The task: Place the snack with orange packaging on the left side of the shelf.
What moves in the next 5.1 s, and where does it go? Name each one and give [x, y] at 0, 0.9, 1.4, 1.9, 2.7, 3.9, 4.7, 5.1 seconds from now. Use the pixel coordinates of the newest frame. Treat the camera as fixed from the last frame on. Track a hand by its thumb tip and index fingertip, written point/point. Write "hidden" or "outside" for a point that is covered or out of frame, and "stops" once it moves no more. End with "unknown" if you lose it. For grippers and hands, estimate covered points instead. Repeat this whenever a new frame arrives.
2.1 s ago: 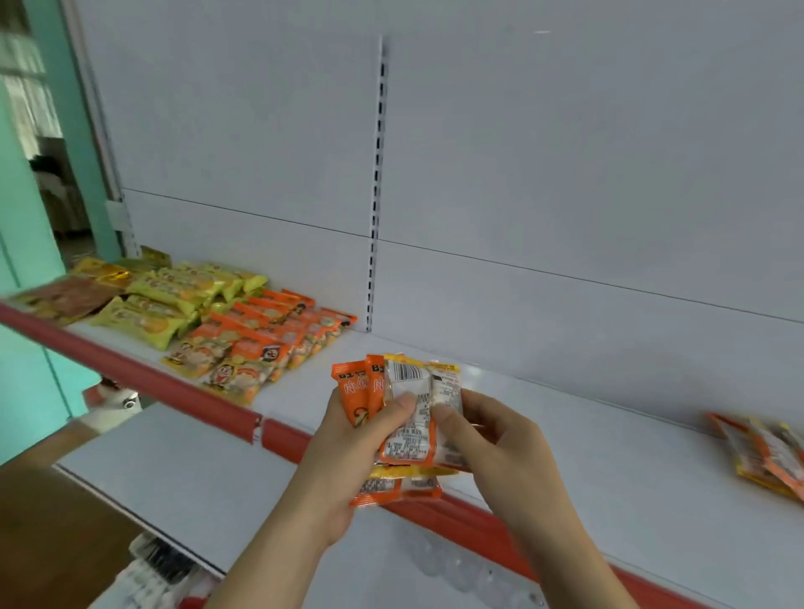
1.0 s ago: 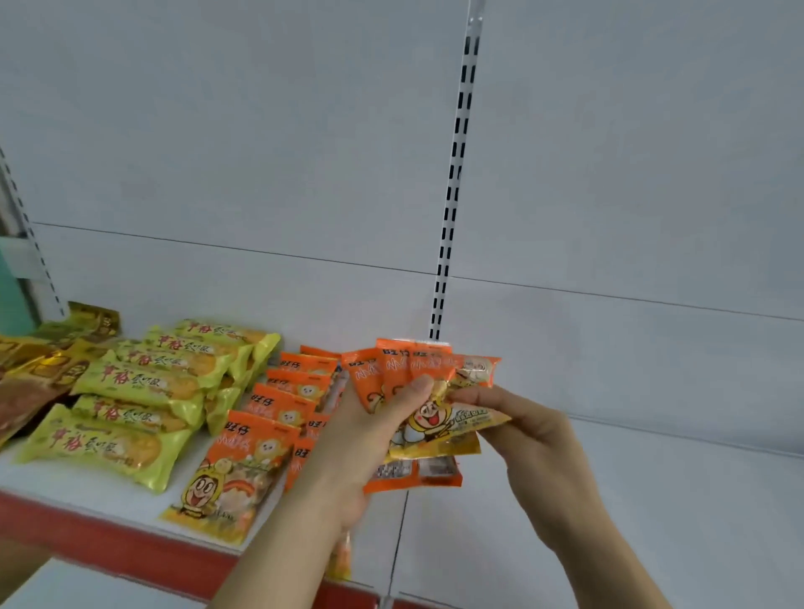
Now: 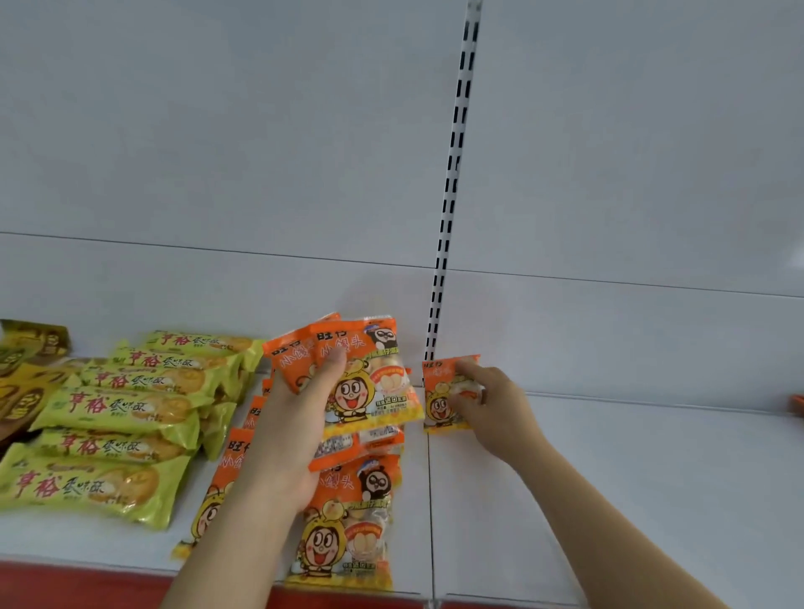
orange snack packet: [367, 374] [435, 382] [493, 378] [451, 415] hidden hidden hidden hidden
orange snack packet: [299, 359] [369, 354] [354, 358] [371, 378] [466, 408] hidden hidden hidden
orange snack packet: [342, 446] [365, 430] [378, 421] [380, 442] [398, 450] [493, 463] [438, 479] [482, 508]
orange snack packet: hidden hidden hidden hidden [387, 374] [394, 444] [376, 401] [416, 450]
left hand: [345, 342]/[334, 338] [420, 342]/[398, 333] [351, 339]/[348, 333] [363, 357]/[360, 354] [412, 410]/[399, 379] [388, 421]/[393, 391] [400, 403]/[400, 394] [437, 420]/[428, 409]
right hand: [454, 396]/[452, 362] [472, 350]/[454, 378] [501, 371]/[513, 329] [457, 411]/[462, 391] [482, 417]/[493, 358] [502, 442]/[520, 398] [439, 466]/[455, 405] [494, 457]/[458, 434]

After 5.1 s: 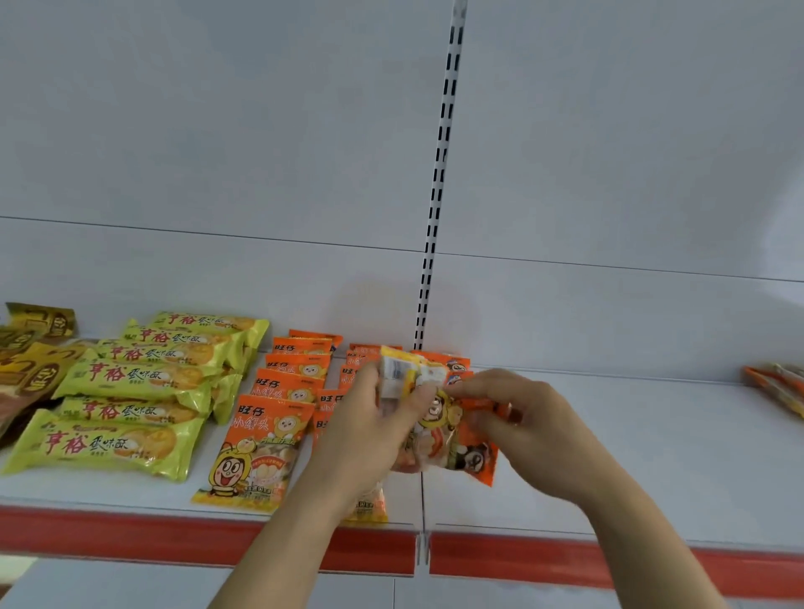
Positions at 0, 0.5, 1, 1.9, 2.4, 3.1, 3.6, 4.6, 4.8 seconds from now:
orange snack packet: [462, 433] [482, 378] [442, 444] [452, 470] [452, 470] [452, 470] hidden hidden hidden
orange snack packet: [408, 402] [413, 406] [364, 395] [439, 391] [438, 414] [439, 423] [438, 476] [523, 497] hidden
left hand: [426, 375]/[418, 369] [424, 390]/[415, 372] [355, 371]/[359, 366] [440, 383]/[425, 366] [405, 361]/[437, 366] [436, 409]/[415, 404] [425, 476]/[424, 448] outside/[774, 410] outside
right hand: [475, 408]/[444, 387] [516, 372]/[548, 352] [453, 427]/[449, 402] [459, 399]/[463, 404] [452, 424]/[467, 379] [476, 402]/[504, 367] [459, 463]/[454, 431] outside outside

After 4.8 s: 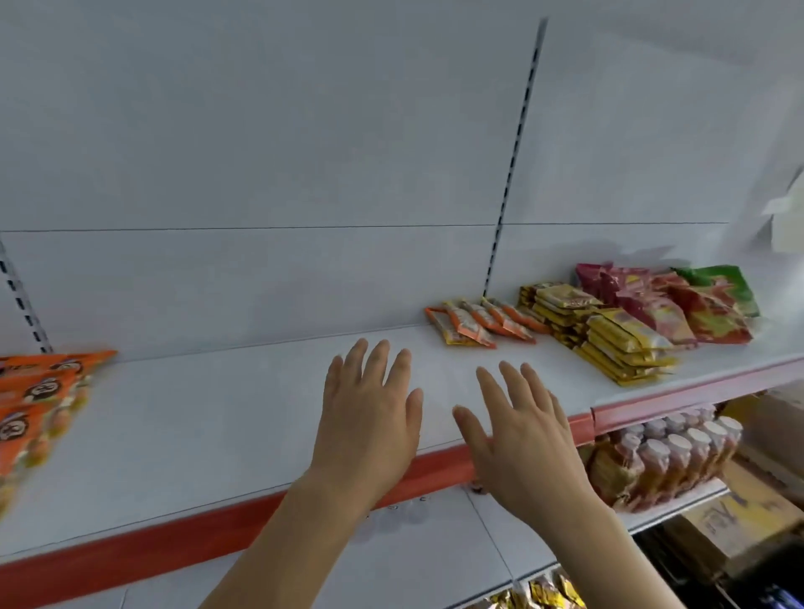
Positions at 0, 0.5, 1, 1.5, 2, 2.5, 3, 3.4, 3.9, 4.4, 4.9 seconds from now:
orange snack packet: [442, 325] [442, 325] [442, 325] [442, 325] [442, 325] [442, 325] [442, 325] [442, 325] [444, 324] [351, 345] [165, 401]
orange snack packet: hidden hidden hidden hidden hidden hidden [466, 319] [443, 312] [413, 333] [311, 348] [96, 419]
orange snack packet: hidden hidden hidden hidden hidden [480, 302] [436, 319] [419, 330] [391, 353] [265, 378] [42, 422]
orange snack packet: hidden hidden [522, 291] [502, 312] [473, 305] [451, 322] [437, 351] [437, 360] [412, 378] hidden hidden
orange snack packet: [467, 324] [467, 324] [474, 310] [462, 322] [445, 329] hidden hidden hidden hidden hidden hidden
left hand: [418, 380]/[405, 334] [495, 336]/[479, 304] [513, 304]/[504, 307] [470, 314]/[476, 305] [473, 294]/[462, 299] [449, 295]/[437, 299] [433, 308]/[419, 306] [416, 285]/[411, 301] [399, 315]/[378, 317] [324, 322]/[310, 335] [93, 367]/[75, 358]
right hand: [461, 402]/[482, 359] [539, 341]/[535, 301] [538, 317]/[530, 313] [515, 333]/[504, 302] [509, 342]/[480, 298] [498, 319]/[490, 295] [478, 337]/[464, 315] [468, 351]/[441, 312] [444, 339]/[439, 325] [385, 376]/[352, 333] [165, 394]/[162, 386]

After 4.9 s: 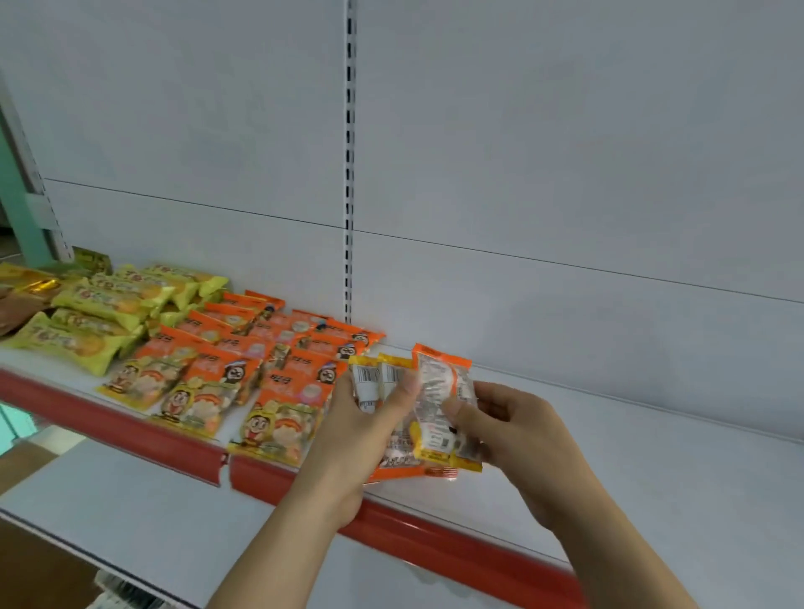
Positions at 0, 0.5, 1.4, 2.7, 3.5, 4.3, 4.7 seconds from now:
orange snack packet: [445, 408] [409, 368] [386, 370] [410, 354] hidden hidden hidden
orange snack packet: [398, 402] [363, 385] [339, 362] [343, 333] [404, 319] [393, 327] [405, 359]
orange snack packet: [368, 389] [341, 347] [317, 339] [307, 344] [342, 329] [328, 318] [318, 323]
orange snack packet: hidden hidden hidden [276, 314] hidden hidden [342, 350]
left hand: [418, 363]/[390, 343] [383, 317]/[379, 330] [344, 305]/[347, 293] [322, 308]/[317, 302] [357, 297]/[357, 297] [345, 289]/[356, 291] [322, 294]/[329, 293]
right hand: [447, 402]/[443, 391] [421, 385]/[412, 377] [405, 358]/[378, 314] [412, 356]/[421, 343] [419, 313]/[415, 323] [398, 328]/[405, 299] [412, 363]/[417, 332]

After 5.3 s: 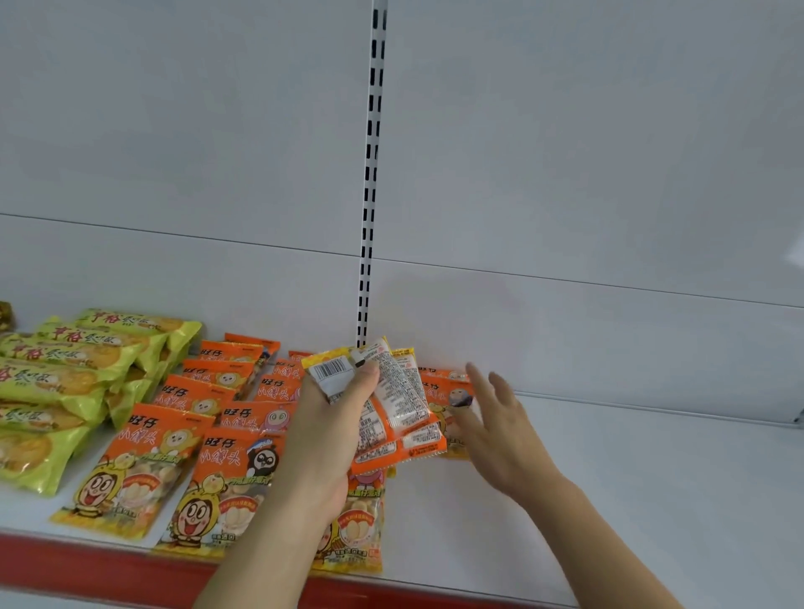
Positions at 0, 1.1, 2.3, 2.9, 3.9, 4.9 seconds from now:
orange snack packet: [450, 412] hidden [447, 392] stops
orange snack packet: [371, 396] [446, 412] [444, 432] hidden [445, 411] [445, 411]
orange snack packet: [408, 433] [384, 384] [390, 410] [451, 405] [437, 458] [448, 529]
orange snack packet: hidden hidden hidden [412, 442] [365, 429] [423, 438]
left hand: [380, 355]/[375, 350] [428, 385]/[411, 362] [385, 379]/[373, 359] [419, 372]/[430, 373] [342, 404]/[361, 392] [424, 410]/[438, 417]
right hand: [468, 401]/[453, 398] [478, 414]/[445, 403] [458, 430]/[457, 395] [463, 442]/[450, 427] [454, 455]/[445, 420] [453, 479]/[438, 455]

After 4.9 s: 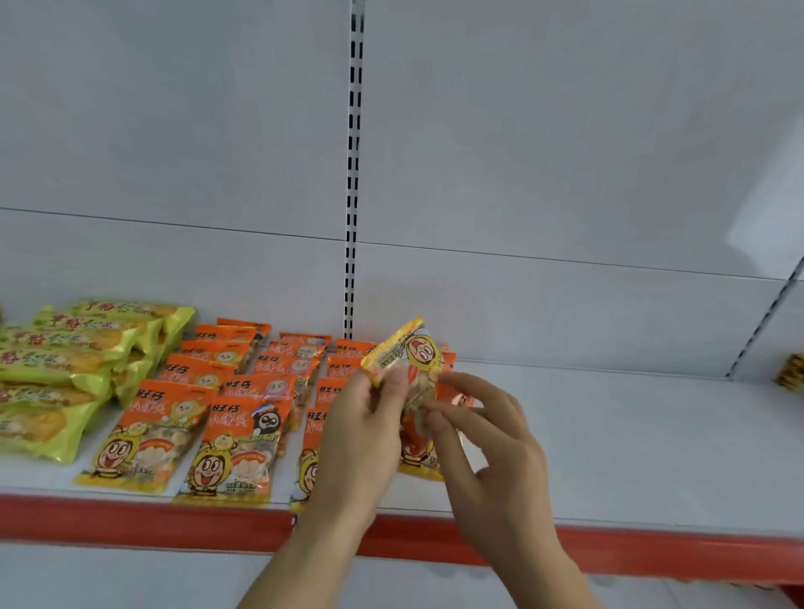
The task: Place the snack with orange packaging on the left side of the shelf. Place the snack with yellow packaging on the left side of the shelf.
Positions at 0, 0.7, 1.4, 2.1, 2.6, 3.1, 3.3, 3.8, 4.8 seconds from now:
orange snack packet: [410, 383] [432, 403] [427, 457] [443, 455] [443, 455] hidden hidden hidden hidden
left hand: [409, 360]/[422, 369] [428, 390]/[411, 355] [417, 454]/[403, 432] [445, 441]/[420, 402] [764, 500]/[676, 435] outside outside outside outside/[779, 412]
right hand: [436, 414]/[423, 397] [476, 390]/[503, 339] [445, 455]/[438, 425] [488, 466]/[490, 403] outside outside outside outside outside

